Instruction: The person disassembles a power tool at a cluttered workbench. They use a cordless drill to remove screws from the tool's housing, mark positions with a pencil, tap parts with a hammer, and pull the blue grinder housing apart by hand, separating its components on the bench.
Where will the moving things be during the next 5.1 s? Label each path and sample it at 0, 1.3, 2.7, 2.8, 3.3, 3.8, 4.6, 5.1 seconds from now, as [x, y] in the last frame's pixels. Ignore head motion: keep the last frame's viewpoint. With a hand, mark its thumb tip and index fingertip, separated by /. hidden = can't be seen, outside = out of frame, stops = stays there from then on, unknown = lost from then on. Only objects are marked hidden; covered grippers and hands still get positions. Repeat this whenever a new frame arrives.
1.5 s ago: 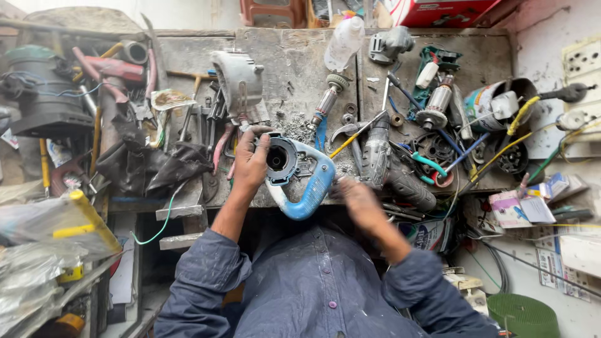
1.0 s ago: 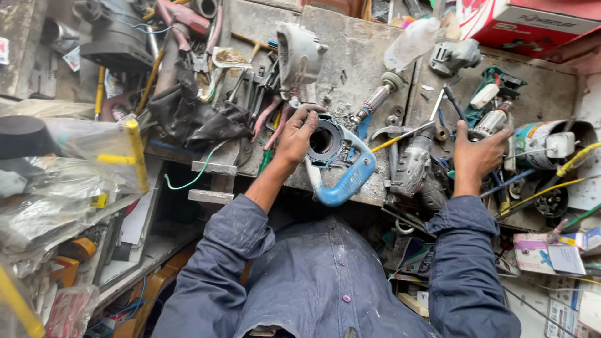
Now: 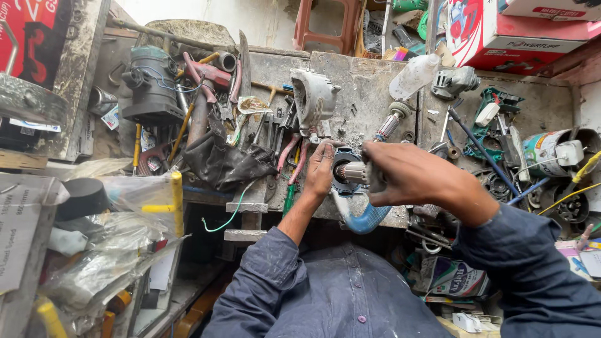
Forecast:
large motor armature with fan: [362, 174] [344, 173] [342, 169] [341, 169] [339, 174] [342, 172] stops
left hand: [330, 143]/[344, 145] [322, 143]/[340, 145] [332, 167]/[321, 154] [331, 167]/[321, 154] [330, 174]/[319, 159] [328, 167]/[323, 154] [326, 156]/[322, 151] [322, 79]/[281, 80]
right hand: [370, 199]/[367, 150] [349, 198]/[329, 160] [352, 173]/[353, 159] [350, 172]/[350, 155] [348, 178]/[352, 163] [350, 178]/[350, 155] [364, 174]/[380, 161] [359, 181]/[369, 155]

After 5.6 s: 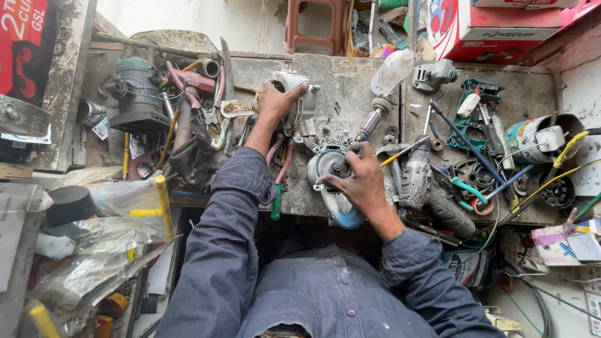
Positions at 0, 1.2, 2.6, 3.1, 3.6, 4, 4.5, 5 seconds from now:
grey metal gear housing with blade guard: [296, 101] [259, 133] [278, 172] [275, 169] [287, 148] [301, 145] [312, 146] [323, 150]
left hand: [313, 81]/[272, 81] [244, 112]/[263, 103] [255, 156]/[274, 134] [265, 158]/[274, 129] [299, 140]/[268, 113] [315, 139]/[290, 117] [324, 148]/[290, 109] [334, 158]/[304, 107]
right hand: [323, 178]/[348, 166] [339, 173]/[341, 155] [318, 169]/[306, 148] [306, 152]/[310, 143] [304, 125]/[307, 99] [351, 162]/[342, 159] [342, 161]/[331, 158] [344, 162]/[328, 158]

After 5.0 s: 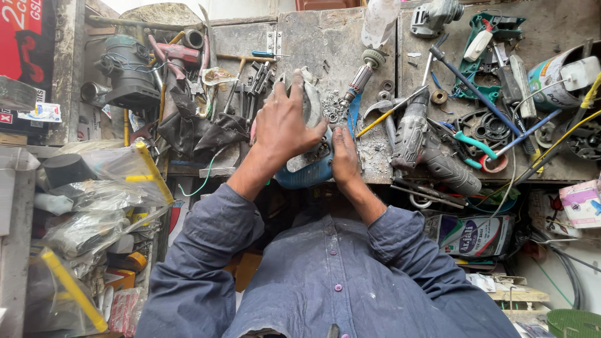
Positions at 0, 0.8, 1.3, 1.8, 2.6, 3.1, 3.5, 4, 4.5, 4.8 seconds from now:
blue motor housing with handle: [312, 163] [308, 158] [305, 160] [306, 161] [309, 167] [316, 170] [322, 174] [321, 165] stops
grey metal gear housing with blade guard: [306, 111] [298, 105] [300, 106] [299, 105] [300, 114] [306, 116] [308, 119] [312, 118] [311, 125] [308, 129]
left hand: [323, 120]/[288, 68] [315, 111]/[281, 70] [316, 116]/[284, 70] [316, 117]/[287, 70] [315, 141]/[290, 73] [326, 150]/[290, 79] [321, 159]/[293, 94] [327, 154]/[300, 95] [328, 155]/[300, 97] [330, 153]/[304, 100]
right hand: [338, 126]/[324, 123] [335, 124]/[321, 122] [333, 125]/[321, 122] [334, 128]/[322, 125] [337, 131]/[327, 128] [344, 138]/[335, 133] [352, 143]/[342, 138] [319, 65]/[322, 38] [296, 69]/[306, 29] [287, 78]/[299, 44]

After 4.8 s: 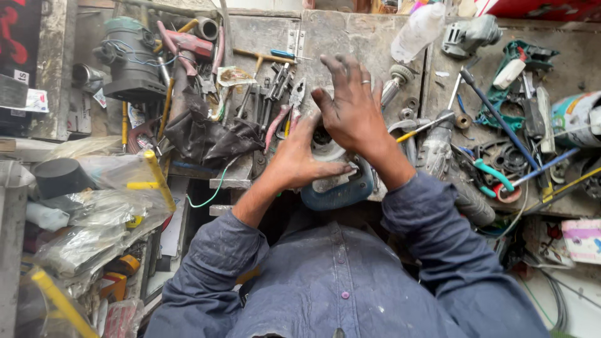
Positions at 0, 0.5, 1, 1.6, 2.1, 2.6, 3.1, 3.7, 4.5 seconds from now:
blue motor housing with handle: [340, 186] [340, 186] [332, 172] [366, 151] [354, 160] [329, 167] [320, 186] [324, 161] [317, 149]
grey metal gear housing with blade guard: [325, 141] [332, 127] [316, 116] [334, 134] [329, 139] [327, 134] [314, 149] [316, 124] [300, 131]
left hand: [347, 170]/[322, 109] [342, 165]/[315, 104] [322, 147]/[289, 94] [311, 132]/[345, 122] [309, 145]/[336, 131] [294, 148]/[331, 133] [288, 172]/[325, 155] [298, 139]/[323, 136] [290, 168]/[299, 148]
right hand: [312, 88]/[327, 51] [364, 142]/[362, 121] [316, 156]/[334, 110] [394, 179]/[379, 108] [395, 183]/[363, 122] [370, 161]/[349, 129] [341, 170]/[321, 148] [348, 137]/[324, 118] [350, 144]/[344, 108]

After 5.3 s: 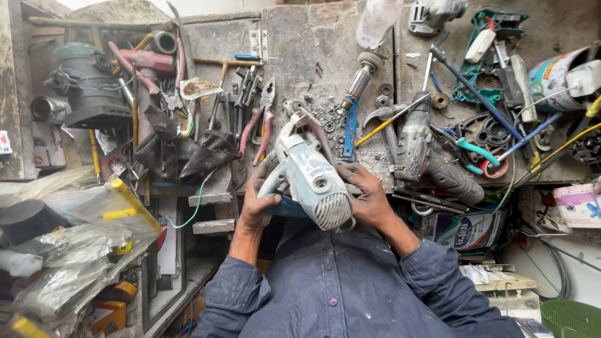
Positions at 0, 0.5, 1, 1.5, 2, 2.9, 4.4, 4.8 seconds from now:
blue motor housing with handle: [315, 186] [318, 185] [334, 183] [336, 178] [322, 179] [322, 196] [336, 187] [337, 186]
grey metal gear housing with blade guard: [297, 139] [299, 137] [304, 137] [307, 136] [297, 133] [297, 145] [307, 138] [309, 136]
left hand: [277, 198]/[276, 153] [280, 202]/[281, 155] [292, 199]/[286, 153] [292, 195]/[288, 150] [283, 196]/[280, 152] [282, 207]/[279, 157] [293, 201]/[287, 152] [293, 199]/[288, 151]
right hand: [335, 193]/[332, 167] [346, 173]/[340, 149] [330, 134]/[342, 117] [328, 132]/[343, 111] [316, 129]/[330, 116] [309, 149]/[330, 140] [329, 139]/[346, 120] [333, 138]/[346, 118]

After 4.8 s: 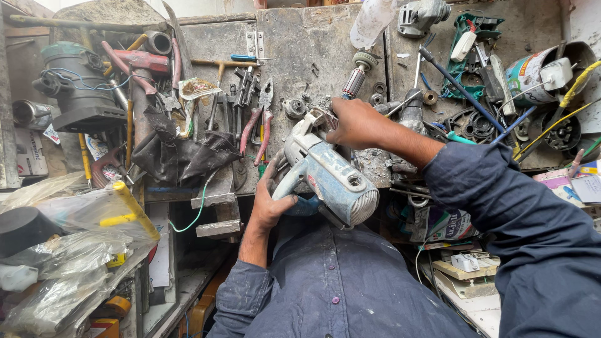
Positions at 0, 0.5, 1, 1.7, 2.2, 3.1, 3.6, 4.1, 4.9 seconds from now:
blue motor housing with handle: [335, 184] [332, 178] [302, 169] [288, 174] [299, 197] [287, 160] [296, 158] [293, 158] [297, 154]
grey metal gear housing with blade guard: [305, 136] [303, 132] [286, 130] [282, 137] [285, 159] [267, 125] [300, 118] [302, 129] [308, 123]
left hand: [293, 198]/[284, 152] [289, 195]/[282, 149] [270, 180]/[275, 148] [261, 182]/[276, 163] [269, 207]/[280, 180] [281, 174]/[246, 157] [313, 150]/[288, 115] [309, 146]/[283, 112] [326, 156]/[286, 109]
right hand: [329, 137]/[341, 117] [327, 134]/[338, 115] [303, 117]/[312, 110] [291, 118]/[296, 111] [292, 141]/[299, 135] [272, 119]/[287, 104] [322, 124]/[318, 115] [315, 160]/[317, 141] [363, 124]/[361, 102]

